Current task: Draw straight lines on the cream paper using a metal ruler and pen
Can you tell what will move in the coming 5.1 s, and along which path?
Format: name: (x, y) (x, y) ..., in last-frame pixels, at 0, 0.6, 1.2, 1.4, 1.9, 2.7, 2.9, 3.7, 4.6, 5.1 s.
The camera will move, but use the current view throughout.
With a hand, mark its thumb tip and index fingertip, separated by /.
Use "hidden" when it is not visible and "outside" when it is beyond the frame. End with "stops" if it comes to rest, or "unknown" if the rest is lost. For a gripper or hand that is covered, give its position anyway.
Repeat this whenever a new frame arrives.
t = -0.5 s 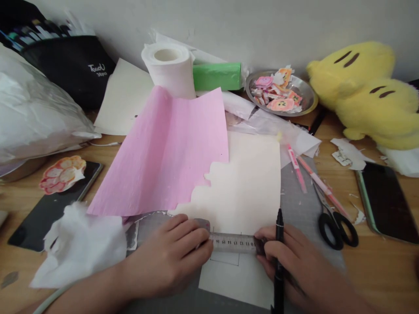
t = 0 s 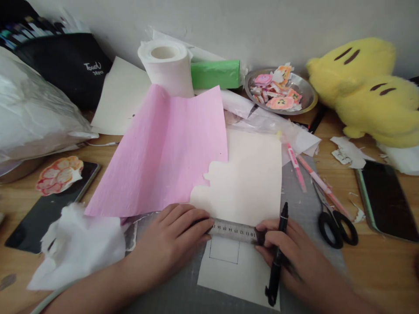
metal ruler: (229, 229) (239, 205) (227, 246) (226, 240) stops
black pen: (278, 254) (294, 249) (278, 264) (275, 263) (275, 261) (276, 259) (276, 258) (276, 251) (267, 240) (262, 241)
left hand: (207, 233)/(214, 225) (201, 247)/(213, 240) (206, 256)/(213, 252) (205, 250)/(215, 244) (200, 251)/(217, 241) (201, 255)/(219, 240) (203, 254)/(219, 239) stops
right hand: (270, 247)/(266, 254) (279, 239)/(281, 250) (276, 257)/(266, 270) (273, 256)/(263, 266) (273, 252)/(261, 259) (268, 249)/(262, 255) (267, 250)/(262, 256) (244, 240)/(243, 238) (240, 238)/(239, 238) (237, 238)/(235, 238)

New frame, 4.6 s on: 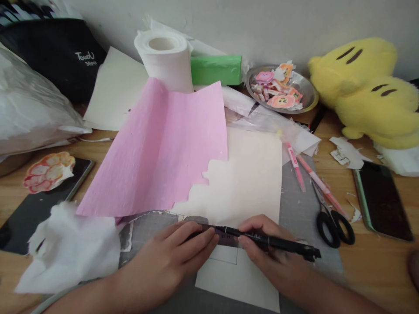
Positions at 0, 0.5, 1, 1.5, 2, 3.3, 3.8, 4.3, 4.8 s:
metal ruler: (229, 240) (228, 240) (229, 239) (234, 238) (240, 245) (249, 270) (249, 269) (250, 264) (276, 290)
black pen: (267, 240) (262, 242) (268, 242) (290, 233) (310, 234) (303, 256) (304, 256) (306, 241) (313, 298)
left hand: (203, 257)/(218, 240) (204, 257)/(219, 239) (205, 256)/(219, 238) (206, 255)/(220, 239) (207, 269)/(220, 253) (211, 295)/(217, 295) (212, 297)/(220, 298) (216, 310)/(226, 301) outside
right hand: (240, 238)/(239, 239) (237, 238)/(234, 238) (242, 236)/(242, 240) (263, 226)/(264, 239) (273, 223)/(266, 223) (258, 236)/(267, 247) (258, 235)/(268, 247) (260, 223)/(266, 233) (281, 264)/(269, 254)

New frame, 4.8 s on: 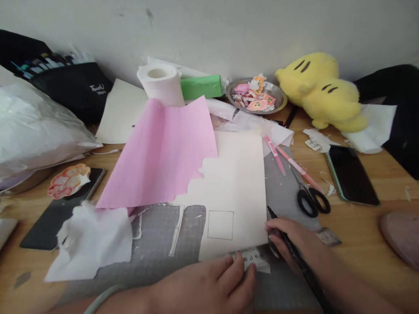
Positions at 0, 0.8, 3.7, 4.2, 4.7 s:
metal ruler: (265, 253) (285, 248) hidden hidden (276, 250)
black pen: (296, 256) (318, 233) (299, 221) (302, 226) (279, 242)
left hand: (243, 297)/(251, 287) (253, 286)/(260, 276) unknown
right hand: (270, 235)/(260, 228) (278, 211)/(263, 208) (270, 217)/(274, 227) (271, 221)/(275, 231) (262, 237)/(260, 238)

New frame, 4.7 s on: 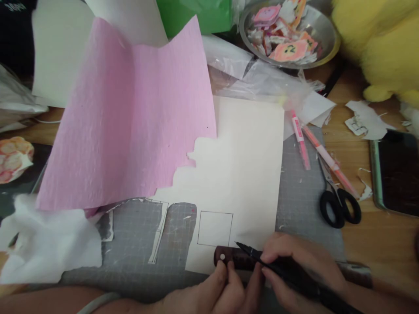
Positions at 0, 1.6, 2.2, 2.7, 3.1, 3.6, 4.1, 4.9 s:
black pen: (298, 280) (312, 280) (314, 282) (332, 283) (350, 280) (351, 277) (351, 275) (342, 284)
right hand: (271, 262)/(268, 267) (267, 259)/(265, 264) (265, 263)/(262, 266) (277, 258)/(284, 272) (286, 256)/(297, 270) (288, 255)/(303, 271) (290, 253)/(304, 268) (282, 259)/(294, 273)

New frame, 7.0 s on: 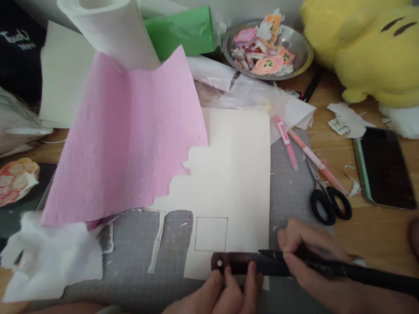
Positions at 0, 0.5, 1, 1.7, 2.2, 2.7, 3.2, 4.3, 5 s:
metal ruler: (282, 264) (269, 278) (263, 278) (226, 221) (214, 206) (213, 222) (224, 197) (220, 212) (223, 212)
black pen: (337, 269) (299, 278) (309, 295) (283, 272) (283, 271) (282, 269) (285, 267) (285, 271) (284, 271)
left hand: (241, 305)/(256, 281) (239, 309)/(258, 298) unknown
right hand: (284, 249)/(294, 263) (295, 275)/(288, 287) (313, 288)/(295, 299) (258, 258)/(261, 261) (258, 257)/(261, 262) (258, 256)/(261, 260) (260, 257)/(261, 261) stops

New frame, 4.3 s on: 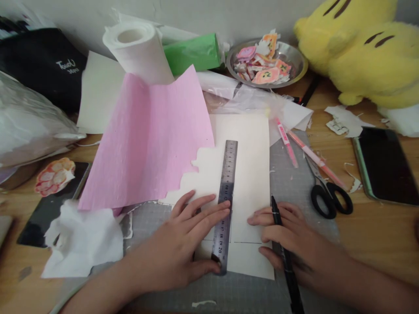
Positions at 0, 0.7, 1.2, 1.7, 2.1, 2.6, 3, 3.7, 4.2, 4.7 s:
metal ruler: (225, 204) (228, 205) (228, 204) (227, 203) (227, 198) (227, 195) stops
black pen: (285, 256) (284, 256) (284, 256) (284, 256) (284, 257) (283, 256) (283, 256) (283, 255) (282, 256) (295, 255)
left hand: (216, 262)/(231, 212) (221, 263)/(234, 222) (221, 253)/(234, 216) (229, 274)/(230, 214) (231, 273)/(228, 207) (227, 249)/(229, 205) stops
right hand: (264, 245)/(262, 246) (264, 243)/(262, 247) (264, 243)/(262, 246) (264, 241)/(262, 245) (264, 240)/(261, 245) (265, 241)/(260, 246) (267, 241)/(261, 247) (269, 241)/(264, 249) (268, 240)/(264, 249) (266, 248)/(253, 232)

